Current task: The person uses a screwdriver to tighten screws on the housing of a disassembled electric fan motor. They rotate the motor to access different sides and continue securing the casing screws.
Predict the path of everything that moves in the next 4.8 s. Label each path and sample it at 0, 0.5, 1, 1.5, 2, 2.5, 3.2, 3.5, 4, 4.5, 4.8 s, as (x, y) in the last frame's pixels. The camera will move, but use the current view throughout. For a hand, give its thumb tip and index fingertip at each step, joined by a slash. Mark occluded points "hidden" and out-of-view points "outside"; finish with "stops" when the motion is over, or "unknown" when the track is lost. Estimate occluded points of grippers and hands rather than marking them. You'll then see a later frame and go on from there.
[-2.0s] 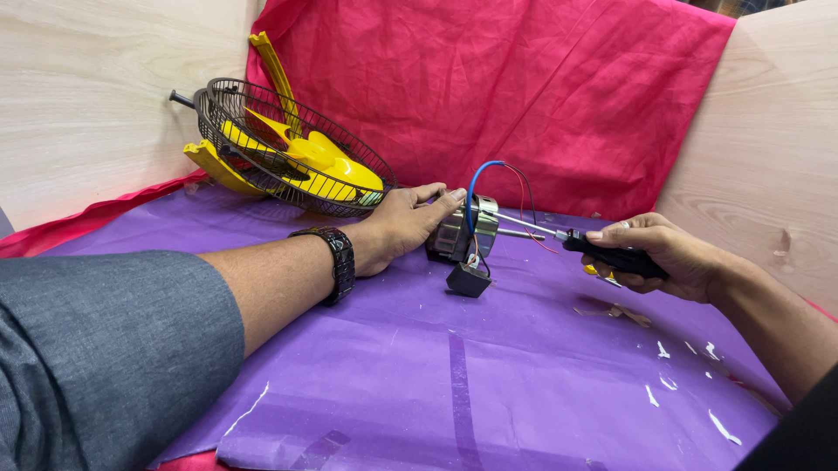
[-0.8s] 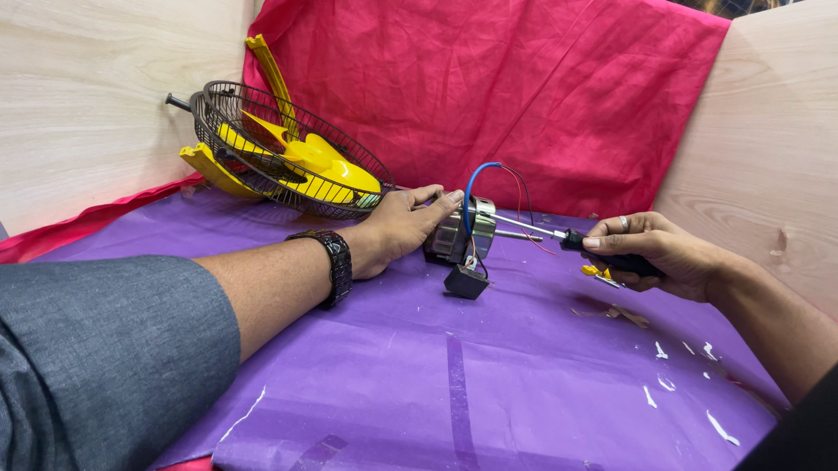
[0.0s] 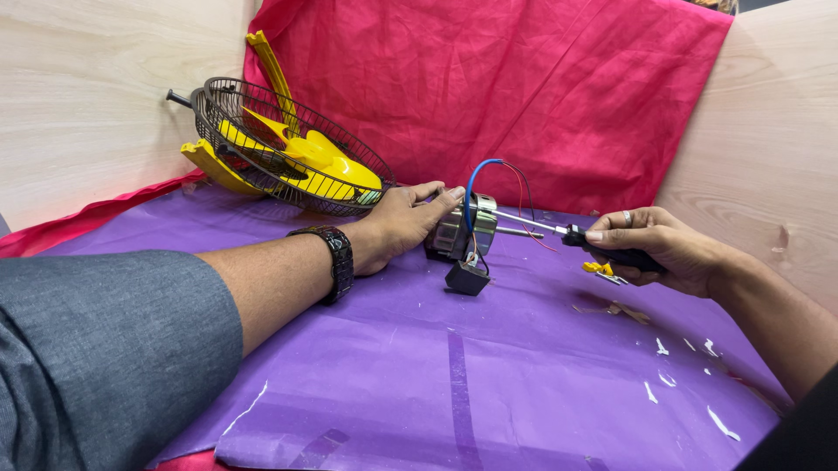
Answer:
right hand: (590, 234)/(591, 252) (588, 237)/(588, 247) (591, 224)/(591, 259) (591, 231)/(584, 260) (590, 231)/(586, 258) (590, 238)/(589, 256) (586, 245)/(586, 242) (587, 243)/(583, 255) (590, 239)/(586, 254) (593, 236)/(588, 259) (589, 253)/(582, 244)

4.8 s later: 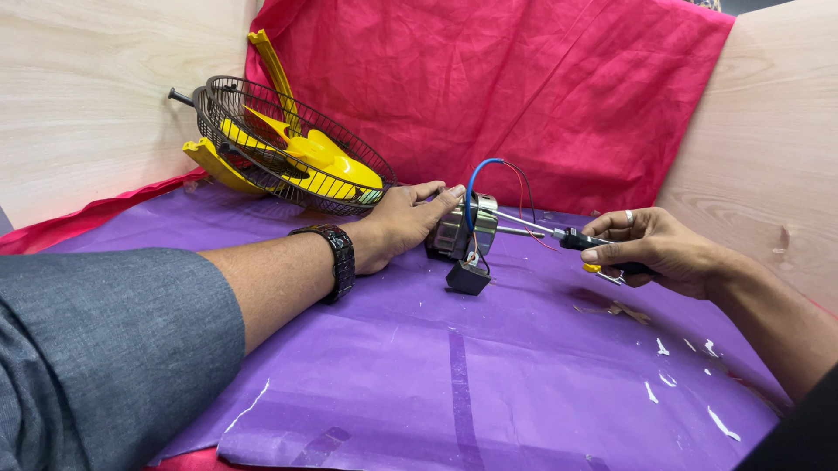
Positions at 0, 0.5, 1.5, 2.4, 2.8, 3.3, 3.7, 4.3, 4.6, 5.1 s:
black-handled screwdriver: (584, 242) (585, 239) (582, 240) (569, 162) (521, 162) (508, 177) (510, 179) (508, 180) (508, 180) (520, 189)
left hand: (465, 191)/(442, 187) (464, 189)/(442, 187) (462, 189)/(442, 188) (455, 210)/(452, 189) (456, 223)/(458, 197) (454, 219)/(453, 194) (453, 200)/(449, 186) (455, 182)/(464, 184) (448, 189)/(460, 185) (459, 243)/(463, 187)
right hand: (589, 253)/(583, 244) (595, 248)/(588, 239) (588, 256)/(593, 247) (531, 203)/(568, 203) (480, 193)/(513, 201) (478, 196)/(499, 205) (479, 197)/(500, 205) (477, 199)/(500, 207) (480, 200)/(498, 208) (499, 207)/(511, 204)

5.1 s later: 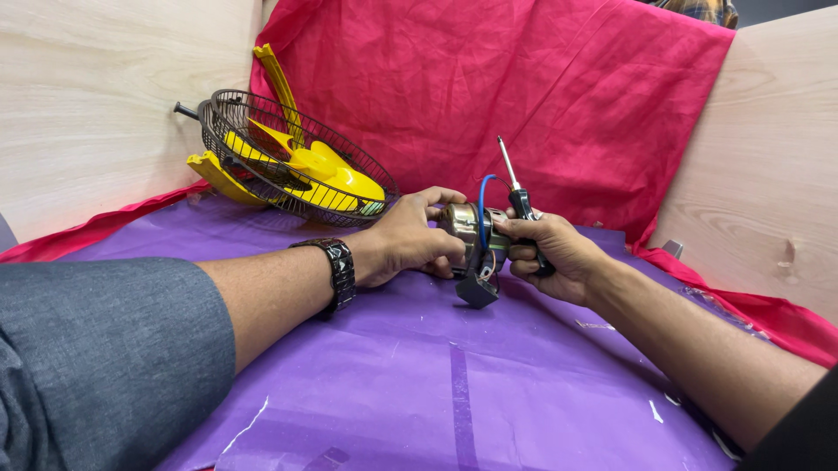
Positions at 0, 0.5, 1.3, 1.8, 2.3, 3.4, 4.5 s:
black-handled screwdriver: (521, 203) (528, 203) (529, 205) (530, 207) (529, 208) (532, 209) (550, 180)
left hand: (460, 256)/(465, 200) (480, 211)/(476, 206) (470, 192)/(478, 207) (480, 205)/(479, 215) (478, 200)/(484, 212) (475, 315)/(475, 304) (472, 220)/(451, 231)
right hand: (500, 220)/(512, 217) (510, 222)/(512, 222) (512, 223)/(517, 224) (512, 223)/(522, 224) (511, 224)/(517, 224) (517, 223)/(531, 229) (517, 225)/(546, 214)

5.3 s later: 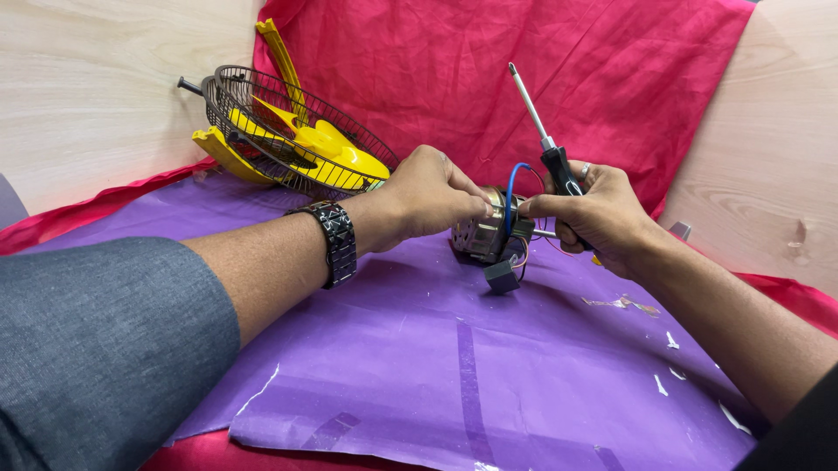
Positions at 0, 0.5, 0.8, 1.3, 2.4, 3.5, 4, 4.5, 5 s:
black-handled screwdriver: (555, 160) (544, 162) (547, 163) (522, 173) (550, 137) (549, 163) (571, 245) (566, 229) (659, 256)
long metal screw: hidden hidden hidden hidden (494, 230) (419, 245) (409, 240) (415, 205) (408, 208)
left hand: (485, 210)/(483, 207) (489, 230)/(498, 203) (485, 229)/(500, 204) (480, 227)/(491, 204) (498, 166)/(510, 239) (411, 255)/(423, 244) (401, 246)/(414, 236) (412, 213)/(416, 200) (405, 216)/(409, 205)
right hand: (526, 209)/(552, 197) (521, 220)/(534, 205) (525, 214)/(536, 198) (524, 218)/(534, 215) (524, 186)/(546, 178) (526, 198)/(554, 203) (554, 230)/(564, 249) (553, 223)/(558, 232) (636, 257)/(630, 267)

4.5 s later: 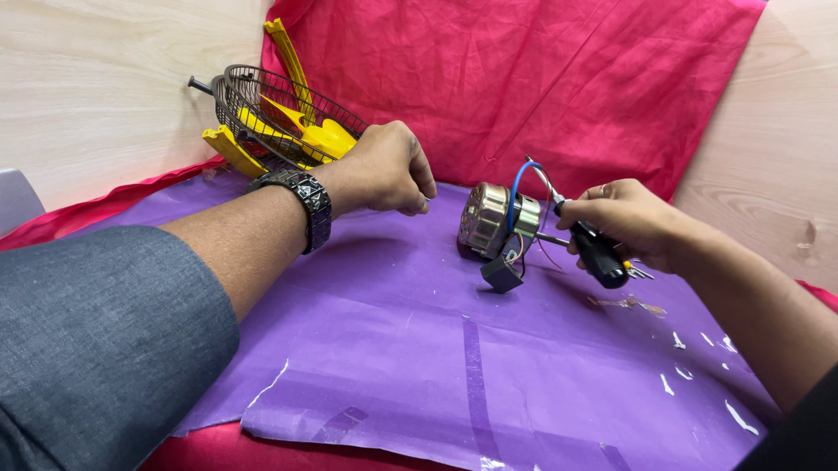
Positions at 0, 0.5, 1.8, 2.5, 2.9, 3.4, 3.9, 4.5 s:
black-handled screwdriver: (576, 225) (670, 253) (537, 278) stops
long metal screw: (424, 200) (417, 202) (545, 232) (646, 261) (644, 260) (644, 269) (644, 269) hidden
left hand: (421, 208)/(425, 195) (414, 211)/(418, 200) (530, 225)/(582, 192) (435, 193)/(448, 185) (433, 209)/(449, 201) (448, 229)/(463, 206) (446, 241)/(462, 208) (485, 259)/(473, 180)
right hand: (563, 218)/(568, 228) (647, 253)/(641, 263) (544, 194)/(513, 221) (657, 254)/(653, 253) (655, 256)/(652, 255) (657, 256)/(656, 256) (664, 278)/(664, 272) (585, 243)/(595, 257)

